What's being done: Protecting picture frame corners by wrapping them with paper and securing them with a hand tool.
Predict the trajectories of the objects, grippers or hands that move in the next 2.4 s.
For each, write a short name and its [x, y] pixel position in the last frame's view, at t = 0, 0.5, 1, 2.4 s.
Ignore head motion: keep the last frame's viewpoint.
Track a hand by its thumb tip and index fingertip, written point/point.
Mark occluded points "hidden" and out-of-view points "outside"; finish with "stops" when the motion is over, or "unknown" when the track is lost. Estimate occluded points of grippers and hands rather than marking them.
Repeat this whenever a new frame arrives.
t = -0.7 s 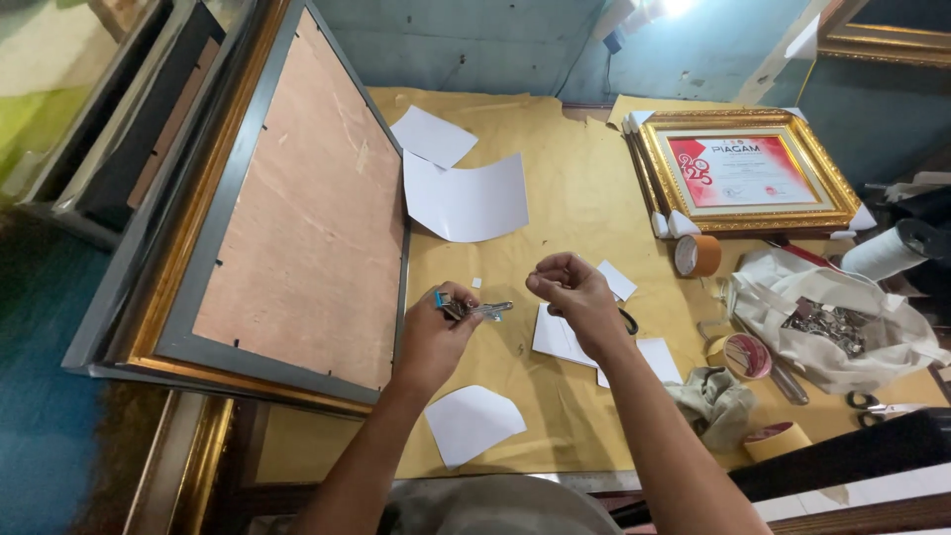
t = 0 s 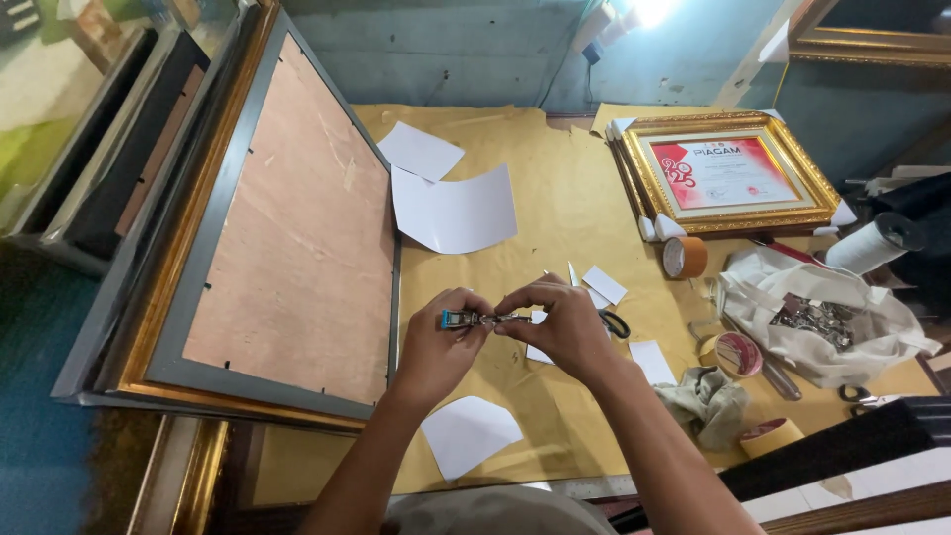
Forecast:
small metal stapler with blue tip: [473, 318] [479, 315] [475, 309] [507, 307]
left hand: [489, 324]/[488, 314] [483, 326]/[482, 312] [484, 322]/[485, 306] [497, 316]/[515, 302]
right hand: [500, 328]/[500, 312] [493, 326]/[493, 308] [492, 322]/[495, 306] [524, 302]/[543, 275]

